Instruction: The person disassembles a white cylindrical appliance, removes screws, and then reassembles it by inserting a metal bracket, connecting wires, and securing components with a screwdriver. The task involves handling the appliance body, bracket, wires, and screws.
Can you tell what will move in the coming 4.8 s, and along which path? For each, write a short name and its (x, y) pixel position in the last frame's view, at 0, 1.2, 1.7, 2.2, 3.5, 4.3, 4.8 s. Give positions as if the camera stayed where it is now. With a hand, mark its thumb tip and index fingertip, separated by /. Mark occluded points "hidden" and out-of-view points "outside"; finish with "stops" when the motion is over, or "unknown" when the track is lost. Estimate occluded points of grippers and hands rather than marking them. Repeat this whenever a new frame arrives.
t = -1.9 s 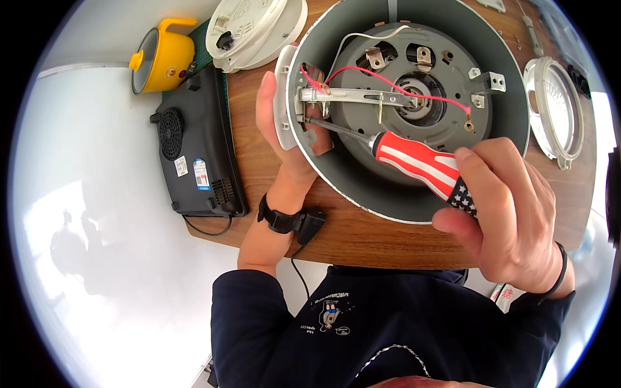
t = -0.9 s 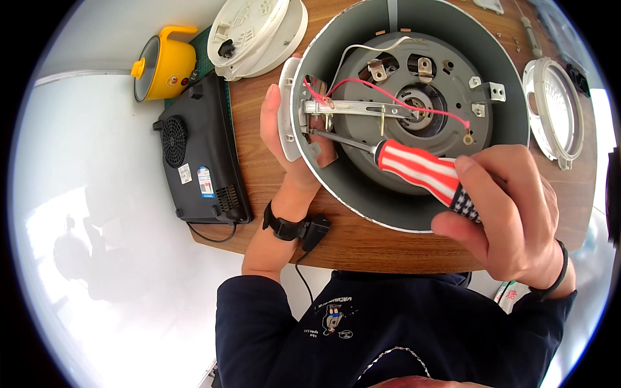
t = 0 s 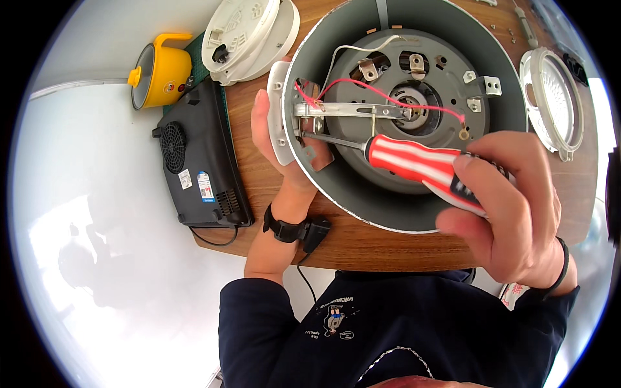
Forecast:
left hand: (307, 117)/(258, 86) (315, 116)/(254, 92) (317, 112)/(258, 93) (312, 115)/(253, 95) (317, 121)/(254, 95) (296, 116)/(249, 91) (319, 123)/(259, 89)
right hand: (451, 205)/(467, 151) (436, 224)/(463, 147) (440, 217)/(461, 160) (443, 208)/(465, 151) (442, 204)/(459, 153) (448, 197)/(453, 158) (444, 203)/(446, 178)

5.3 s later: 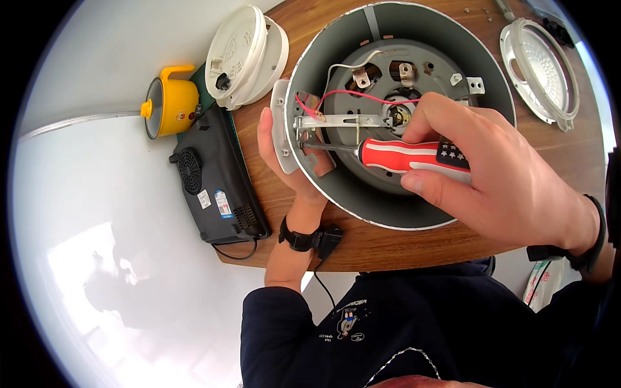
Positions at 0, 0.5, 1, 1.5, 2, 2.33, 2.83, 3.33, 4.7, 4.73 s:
white cylindrical appliance body: (399, 114) (397, 115) (397, 115) (387, 118) (390, 115) (390, 115) (390, 122) (392, 125) (377, 120) (376, 121)
screwdriver with American flag handle: (401, 157) (413, 163) (470, 144) (434, 124) (360, 92) (339, 88) (343, 88) (349, 88) hidden hidden
left hand: (311, 136)/(255, 114) (314, 132)/(261, 109) (320, 135)/(263, 107) (316, 133)/(266, 108) (313, 128)/(271, 105) (315, 126)/(270, 105) (310, 123)/(267, 104) (315, 123)/(267, 105) (306, 126)/(264, 113) (306, 128)/(263, 114)
right hand: (425, 183)/(428, 145) (447, 199)/(429, 151) (494, 182)/(491, 129) (470, 155)/(449, 113) (411, 106)/(369, 81) (398, 112)/(359, 90) (397, 123)/(362, 101) (387, 131)/(358, 103) unknown

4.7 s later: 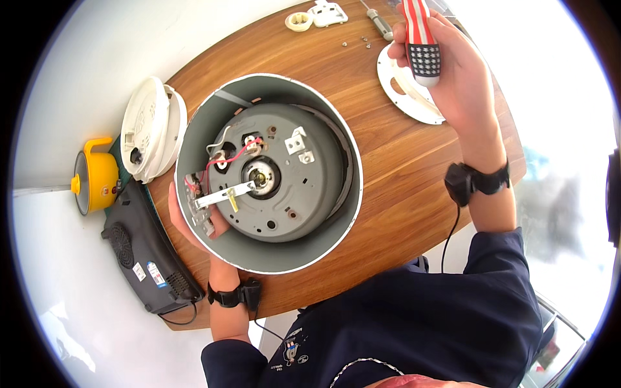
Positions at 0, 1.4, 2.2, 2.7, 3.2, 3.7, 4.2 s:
white cylindrical appliance body: (269, 174) hidden hidden hidden hidden (279, 187) (326, 212)
screwdriver with American flag handle: (416, 19) (378, 20) (371, 22) (374, 25) (368, 28) (332, 64) (393, 119)
right hand: (431, 14)/(409, 19) (378, 29)/(380, 20) (368, 31)/(369, 20) (373, 34)/(373, 22) (367, 35)/(369, 23) (322, 81)/(316, 78) (374, 135)/(370, 130)

